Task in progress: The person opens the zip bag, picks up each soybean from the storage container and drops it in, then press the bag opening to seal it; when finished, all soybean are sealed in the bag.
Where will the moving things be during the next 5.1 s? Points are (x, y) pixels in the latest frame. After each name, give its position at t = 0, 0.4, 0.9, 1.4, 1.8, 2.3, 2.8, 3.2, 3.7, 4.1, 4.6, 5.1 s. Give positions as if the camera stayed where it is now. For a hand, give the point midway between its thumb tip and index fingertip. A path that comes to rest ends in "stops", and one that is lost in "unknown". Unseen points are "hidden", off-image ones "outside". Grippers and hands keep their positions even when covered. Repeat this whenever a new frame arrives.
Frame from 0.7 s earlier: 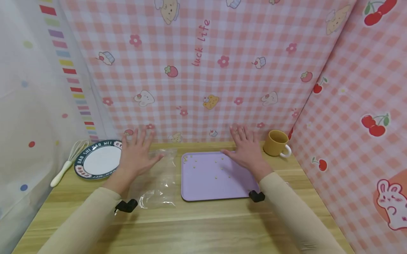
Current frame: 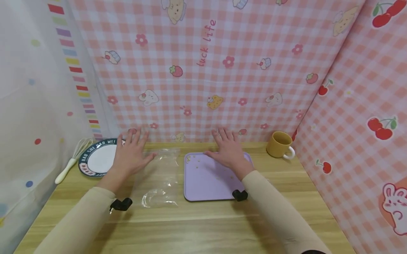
clear plastic zip bag: (157, 178) (157, 178) (157, 178) (157, 178) (157, 178) (156, 178) (157, 178) (153, 179) (155, 184) (158, 185) stops
left hand: (153, 141) (152, 142) (152, 143) (156, 148) (159, 149) (158, 151) (158, 151) stops
right hand: (208, 140) (196, 142) (181, 144) (174, 147) (172, 147) (171, 150) (172, 149) (170, 147) (172, 147) stops

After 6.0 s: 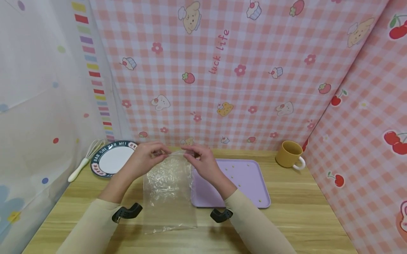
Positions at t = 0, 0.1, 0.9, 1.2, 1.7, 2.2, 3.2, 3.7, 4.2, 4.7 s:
clear plastic zip bag: (169, 192) (168, 192) (167, 195) (167, 197) (169, 200) (170, 201) (167, 199) (163, 199) (162, 196) (163, 194)
left hand: (169, 154) (170, 154) (173, 158) (174, 158) (175, 161) (175, 162) stops
right hand: (182, 151) (182, 150) (177, 156) (178, 157) (178, 158) (178, 159) (182, 157) (182, 159) (185, 159) (189, 159)

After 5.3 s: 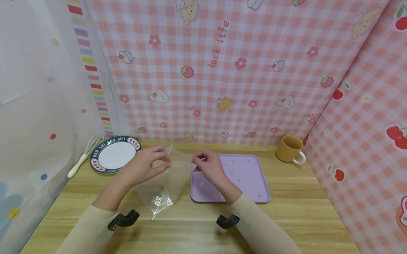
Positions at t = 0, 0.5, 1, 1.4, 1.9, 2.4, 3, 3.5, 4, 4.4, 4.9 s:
clear plastic zip bag: (164, 183) (165, 180) (163, 181) (161, 183) (162, 184) (164, 181) (166, 180) (167, 178) stops
right hand: (193, 157) (196, 158) (194, 160) (185, 165) stops

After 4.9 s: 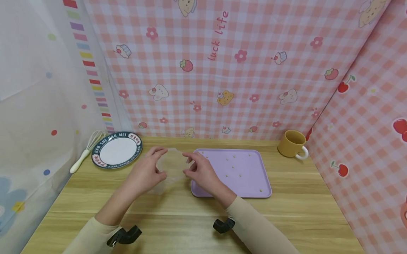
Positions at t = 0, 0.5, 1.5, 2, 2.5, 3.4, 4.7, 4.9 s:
small yellow soybean: (227, 175) (227, 175) (227, 175) (227, 175) (227, 175) (226, 176) (181, 155) (177, 154)
right hand: (183, 161) (183, 161) (198, 163) (222, 169) (225, 172) (224, 175) (183, 154) (178, 153)

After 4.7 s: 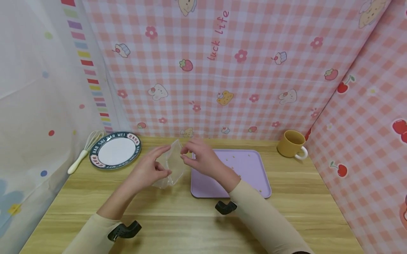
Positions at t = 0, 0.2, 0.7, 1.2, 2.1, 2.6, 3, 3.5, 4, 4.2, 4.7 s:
small yellow soybean: (240, 176) (240, 176) (240, 176) (240, 176) (240, 176) (240, 176) (240, 176) (240, 176) (234, 170) (226, 166) (202, 158)
right hand: (182, 154) (178, 154) (176, 152) (181, 151) (229, 160) (237, 173) (237, 173) (237, 175) (231, 168) (224, 165) (202, 157)

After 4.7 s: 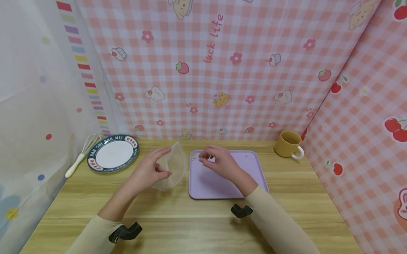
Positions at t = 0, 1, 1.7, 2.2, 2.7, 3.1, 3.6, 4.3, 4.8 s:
small yellow soybean: (199, 159) (175, 155) hidden hidden hidden hidden hidden hidden hidden
small yellow soybean: (258, 192) (258, 192) (258, 192) (258, 192) (258, 192) (258, 192) (258, 192) (256, 189) (245, 179)
right hand: (199, 158) (176, 155) (180, 154) (204, 161) (234, 170) (249, 180) (254, 186) (252, 187) (243, 177)

